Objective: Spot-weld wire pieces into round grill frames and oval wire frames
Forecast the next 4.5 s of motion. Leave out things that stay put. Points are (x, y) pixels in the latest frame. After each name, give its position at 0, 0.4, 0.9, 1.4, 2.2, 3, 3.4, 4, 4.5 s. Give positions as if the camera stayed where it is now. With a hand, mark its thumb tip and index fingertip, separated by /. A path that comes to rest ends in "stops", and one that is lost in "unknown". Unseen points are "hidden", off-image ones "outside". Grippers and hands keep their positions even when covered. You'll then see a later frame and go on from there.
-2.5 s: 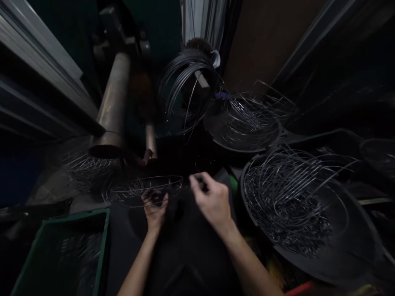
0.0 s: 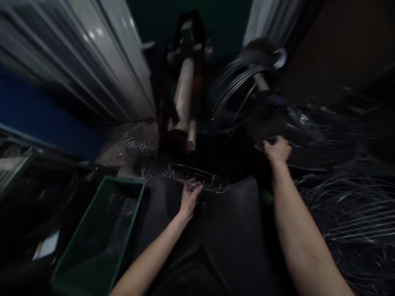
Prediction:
round wire grill frame: (197, 178) (195, 181) (192, 184) (192, 184) (190, 184) (190, 186) (183, 185) (177, 184) (178, 184)
left hand: (201, 187)/(194, 181) (201, 189)/(194, 185) (200, 190)/(194, 188) (201, 192)/(193, 188) (200, 192)/(190, 189) (200, 192)/(190, 189) (197, 193)/(184, 187) (195, 195)/(177, 185) (195, 195)/(178, 185)
right hand: (261, 145)/(264, 143) (230, 199)/(232, 194) (210, 191)/(214, 189) (207, 192)/(211, 191) (205, 191)/(210, 190) (206, 191)/(211, 190) (208, 197)/(212, 195) (209, 200)/(213, 198) (209, 201)/(214, 202)

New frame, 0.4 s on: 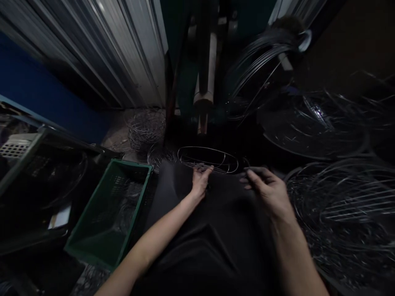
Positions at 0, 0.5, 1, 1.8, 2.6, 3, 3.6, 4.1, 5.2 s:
round wire grill frame: (207, 160) (206, 161) (206, 161) (204, 161) (203, 162) (198, 161) (192, 160) stops
left hand: (213, 167)/(205, 165) (213, 167)/(206, 166) (214, 169)/(205, 166) (213, 168)/(203, 166) (213, 169)/(202, 167) (211, 169)/(198, 163) (209, 169)/(193, 161) stops
right hand: (245, 171)/(245, 170) (226, 164)/(228, 165) (223, 166)/(225, 167) (221, 165)/(224, 166) (222, 165)/(225, 166) (223, 170)/(226, 170) (224, 173)/(226, 174) (225, 174)/(227, 177) (224, 175)/(229, 177)

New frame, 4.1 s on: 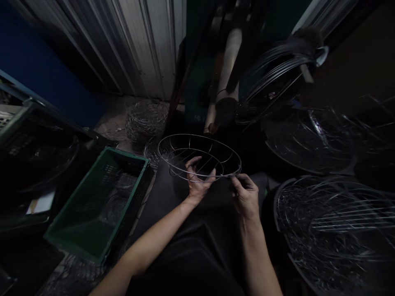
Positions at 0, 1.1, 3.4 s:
right hand: (231, 176)/(231, 179) (231, 177)/(234, 180) (211, 167)/(206, 159)

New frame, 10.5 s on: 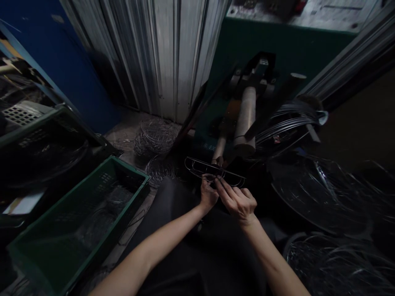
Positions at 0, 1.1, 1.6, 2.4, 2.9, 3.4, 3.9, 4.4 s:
round wire grill frame: (215, 173) (215, 171) (215, 177) (202, 221) (206, 250) (207, 271) (213, 258) (221, 240)
right hand: (225, 187)/(212, 178) (222, 186)/(213, 176) (250, 242)/(260, 230) (253, 263)/(254, 253) (267, 266)/(271, 258) (284, 254)/(281, 248) (261, 244)/(259, 243) (264, 266)/(262, 272)

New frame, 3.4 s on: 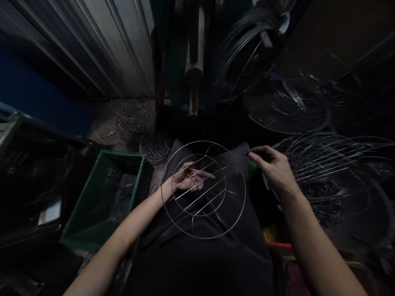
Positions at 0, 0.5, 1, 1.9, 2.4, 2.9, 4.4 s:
round wire grill frame: (203, 189) (206, 182) (210, 169) (177, 146) (190, 105) (186, 139) (177, 130)
left hand: (195, 161)/(213, 178) (199, 160)/(213, 178) (202, 166)/(206, 159) (171, 140)/(176, 135) (177, 98)/(181, 100) (179, 119)/(184, 127) (172, 112)/(176, 118)
right hand: (250, 153)/(250, 152) (236, 157)/(237, 159) (242, 170)/(243, 176) (216, 140)/(220, 148) (237, 101)/(240, 108) (222, 134)/(227, 138) (201, 103)/(203, 104)

